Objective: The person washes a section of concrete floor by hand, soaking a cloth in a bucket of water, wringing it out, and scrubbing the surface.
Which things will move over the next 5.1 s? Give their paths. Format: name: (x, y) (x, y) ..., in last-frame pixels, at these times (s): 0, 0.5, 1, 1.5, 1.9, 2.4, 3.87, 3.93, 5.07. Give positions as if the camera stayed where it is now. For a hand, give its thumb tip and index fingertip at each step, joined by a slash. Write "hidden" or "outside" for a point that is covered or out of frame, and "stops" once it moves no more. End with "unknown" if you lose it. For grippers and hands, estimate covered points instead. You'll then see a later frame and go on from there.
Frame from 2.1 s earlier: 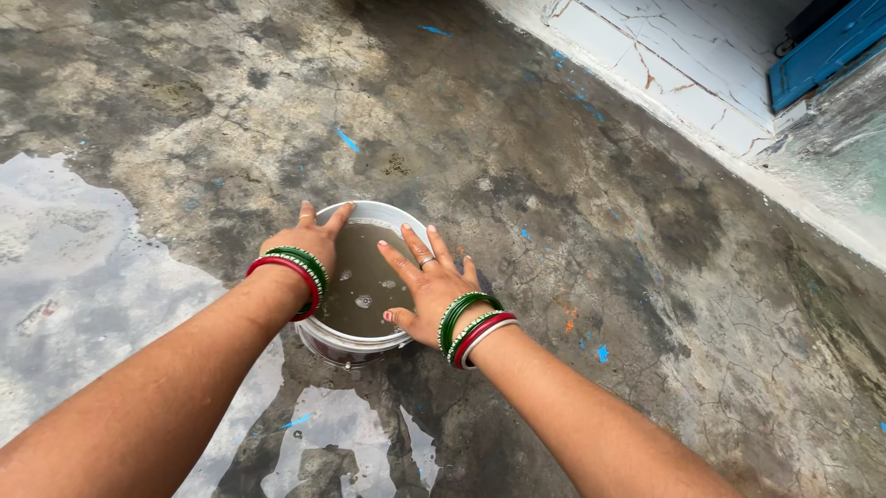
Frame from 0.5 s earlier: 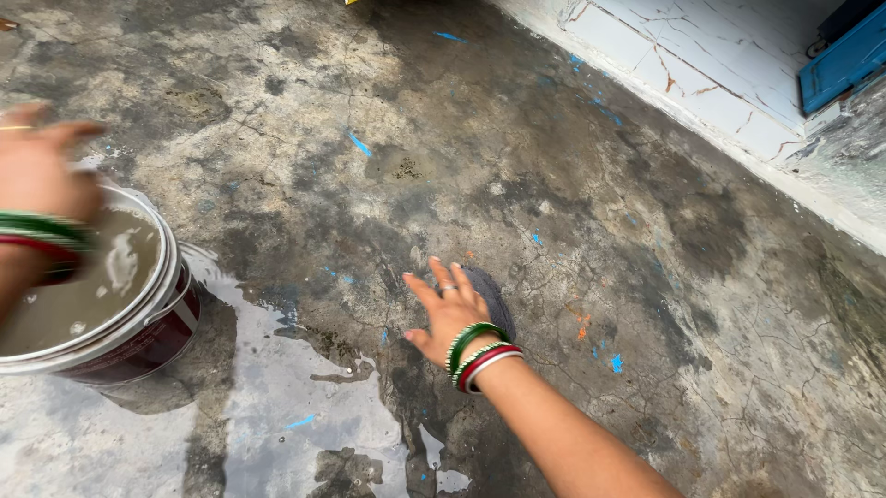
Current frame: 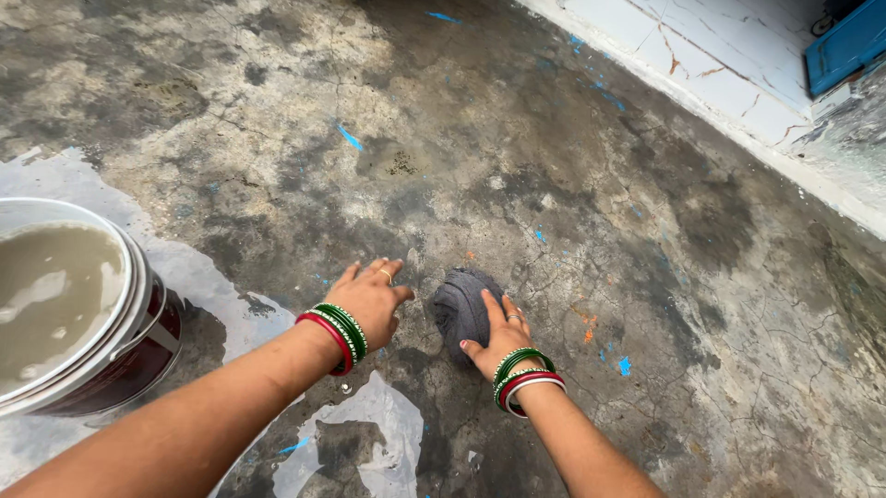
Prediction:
dark grey cloth: (464, 315) (463, 325) (443, 338) (462, 322) (487, 336) (469, 367) (467, 296) (441, 319) (481, 443)
left hand: (389, 321)/(409, 292) (395, 329)/(400, 299) (426, 369)/(444, 300) (480, 309)/(479, 258) (465, 353)/(474, 286) (525, 348)/(513, 302) (432, 322)/(437, 299) (427, 331)/(430, 309) (539, 485)/(540, 447)
right hand: (465, 346)/(489, 291) (457, 366)/(496, 327) (462, 353)/(459, 317) (487, 329)/(492, 288) (480, 345)/(517, 301) (499, 393)/(512, 289) (500, 381)/(492, 360) (488, 411)/(478, 385) (508, 345)/(512, 314)

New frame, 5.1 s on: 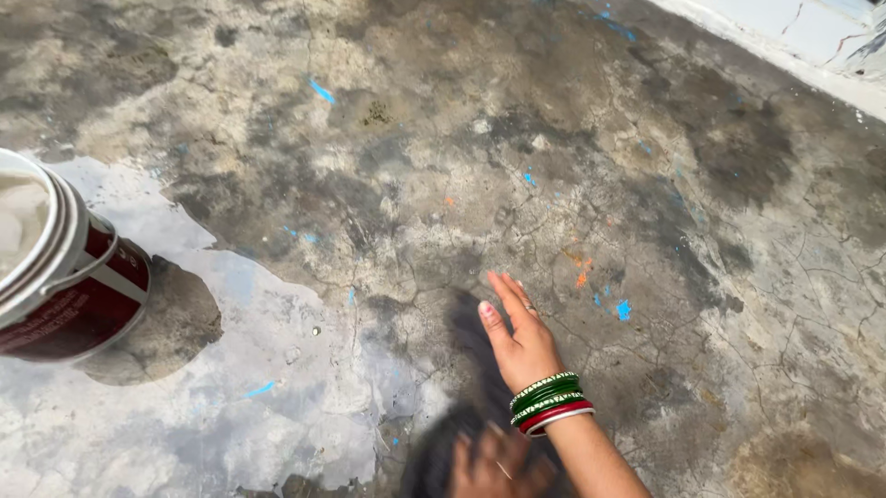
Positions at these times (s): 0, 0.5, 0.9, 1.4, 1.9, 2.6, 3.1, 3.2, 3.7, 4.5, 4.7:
dark grey cloth: (468, 422) (371, 315) (309, 305) (452, 282) (295, 238) (412, 171) (242, 176) (223, 181) (244, 288) outside outside
left hand: (538, 469)/(537, 427) (352, 343)/(344, 306) (374, 349)/(366, 297) (461, 300)/(473, 268) (343, 250)/(332, 216) (435, 169)/(433, 148) (262, 167)/(242, 144) (243, 176)/(219, 151) (290, 331)/(267, 291) outside outside
right hand: (485, 311)/(494, 278) (489, 316)/(498, 288) (485, 317)/(500, 293) (489, 335)/(532, 299) (422, 348)/(465, 273) (465, 341)/(475, 298) (437, 347)/(469, 282) (421, 352)/(464, 284) (471, 334)/(498, 303) outside (724, 496)/(741, 459)

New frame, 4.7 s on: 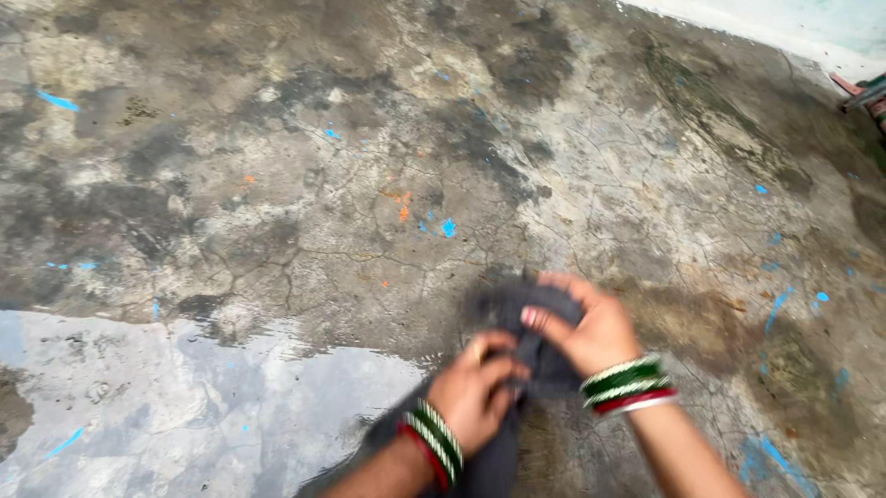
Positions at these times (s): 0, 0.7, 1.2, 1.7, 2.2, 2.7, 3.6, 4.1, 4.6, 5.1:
dark grey cloth: (505, 367) (460, 374) (427, 360) (571, 410) (513, 315) (530, 331) (604, 286) (611, 451) (471, 323) (617, 375)
left hand: (507, 398)/(518, 380) (399, 349)/(390, 328) (392, 347)/(366, 323) (394, 319)/(369, 287) (388, 319)/(369, 288) (391, 322)/(372, 292) (383, 317)/(362, 289) (373, 321)/(354, 290) (367, 326)/(350, 294) (360, 336)/(341, 303)
right hand: (527, 320)/(539, 287) (441, 379)/(471, 320) (413, 383)/(422, 322) (519, 425)/(561, 383) (512, 320)/(524, 281) (492, 325)/(517, 296) (594, 281)/(615, 261) (585, 438)/(628, 424) (473, 343)/(484, 306) (580, 369)/(611, 352)

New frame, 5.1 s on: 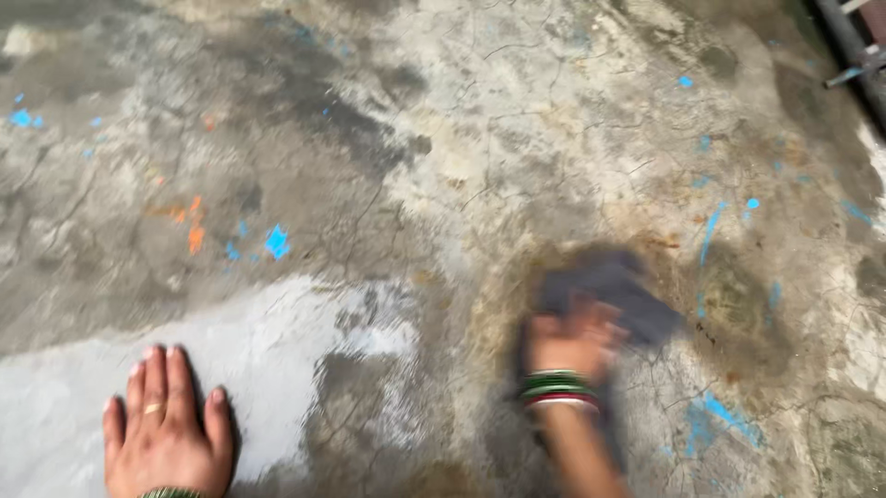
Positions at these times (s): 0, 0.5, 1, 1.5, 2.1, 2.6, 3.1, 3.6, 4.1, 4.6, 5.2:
dark grey cloth: (588, 318) (319, 165) (660, 266) (448, 319) (732, 324) (606, 277) (733, 272) (750, 404) (615, 333) (752, 355) (375, 283)
left hand: (218, 393)/(171, 350) (234, 411)/(191, 379) (225, 403)/(181, 372) unknown
right hand: (544, 317)/(580, 290) (331, 204)/(325, 152) (647, 269)/(684, 249) (446, 375)/(443, 318) (740, 339)/(770, 329) (569, 295)/(579, 263) (748, 296)/(777, 290) (725, 426)/(764, 423) (601, 340)/(611, 293) (720, 317)/(786, 333) (334, 344)/(327, 273)

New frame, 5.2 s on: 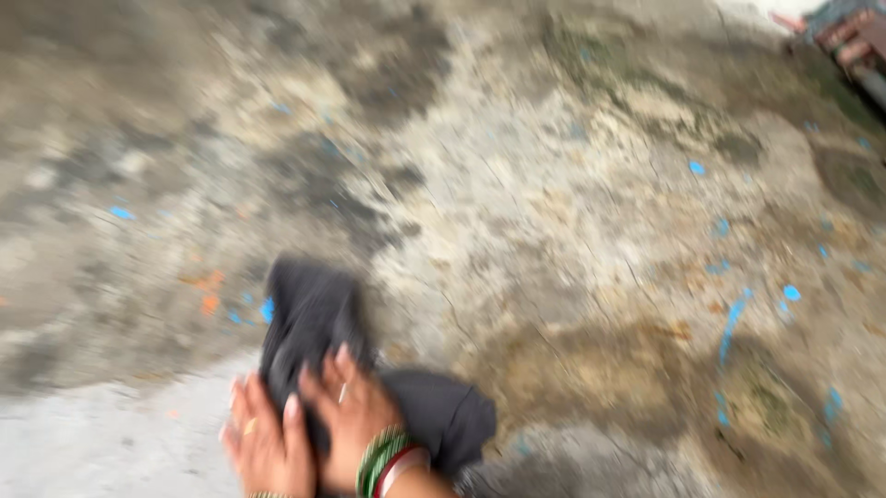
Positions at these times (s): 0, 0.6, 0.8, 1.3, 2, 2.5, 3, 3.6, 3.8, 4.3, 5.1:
dark grey cloth: (353, 380) (325, 439) (304, 480) outside outside outside (343, 482) outside outside (252, 365) outside
left hand: (293, 409)/(251, 384) (314, 473)/(265, 471) outside/(281, 491) outside/(55, 415) outside/(103, 453) outside/(93, 460) outside/(79, 465) outside/(68, 478) outside/(71, 479) outside/(62, 491) outside
right hand: (314, 436)/(312, 372) outside/(363, 432) outside/(353, 472) outside/(166, 465) outside/(197, 465) outside/(290, 439) (277, 496)/(348, 426) outside outside (220, 400)/(241, 333) outside

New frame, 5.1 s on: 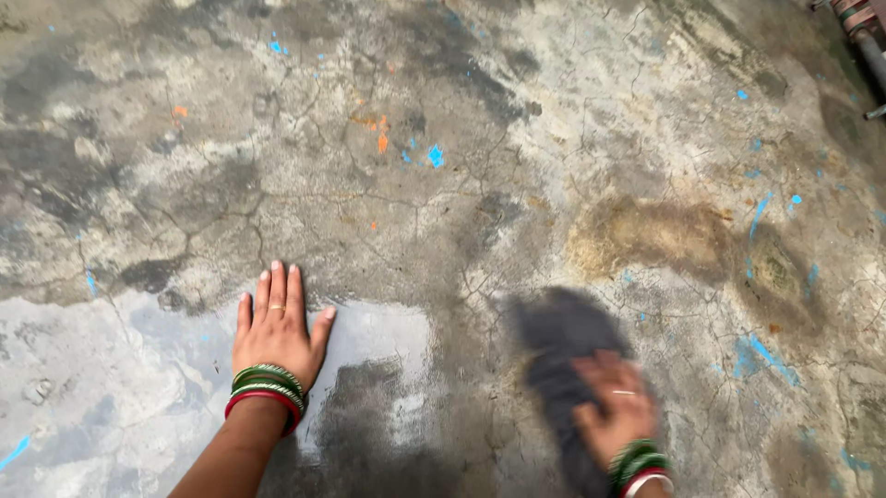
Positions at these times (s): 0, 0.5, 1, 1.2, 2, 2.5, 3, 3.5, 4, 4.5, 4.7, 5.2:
dark grey cloth: (581, 380) (393, 374) (626, 349) (580, 270) (398, 355) (412, 257) (424, 239) (477, 177) (238, 225) (239, 283) (226, 293) (136, 360)
left hand: (328, 306)/(287, 263) (322, 314)/(290, 273) (321, 311)/(284, 270) (326, 310)/(288, 269) (232, 297)/(181, 257) (235, 298)/(183, 263) (227, 301)/(178, 268) (231, 297)/(177, 268) (232, 303)/(166, 271) (331, 296)/(249, 256) (288, 318)/(237, 261) (225, 398)/(184, 343)
right hand: (575, 408)/(579, 360) (377, 427)/(372, 361) (610, 345)/(647, 326) (552, 251)/(585, 235) (433, 401)/(390, 357) (372, 260)/(389, 209) (431, 256)/(430, 216) (453, 160)/(478, 142) (233, 264)/(205, 216) (292, 217)/(284, 171) (266, 253)/(256, 201) (271, 243)/(272, 189)

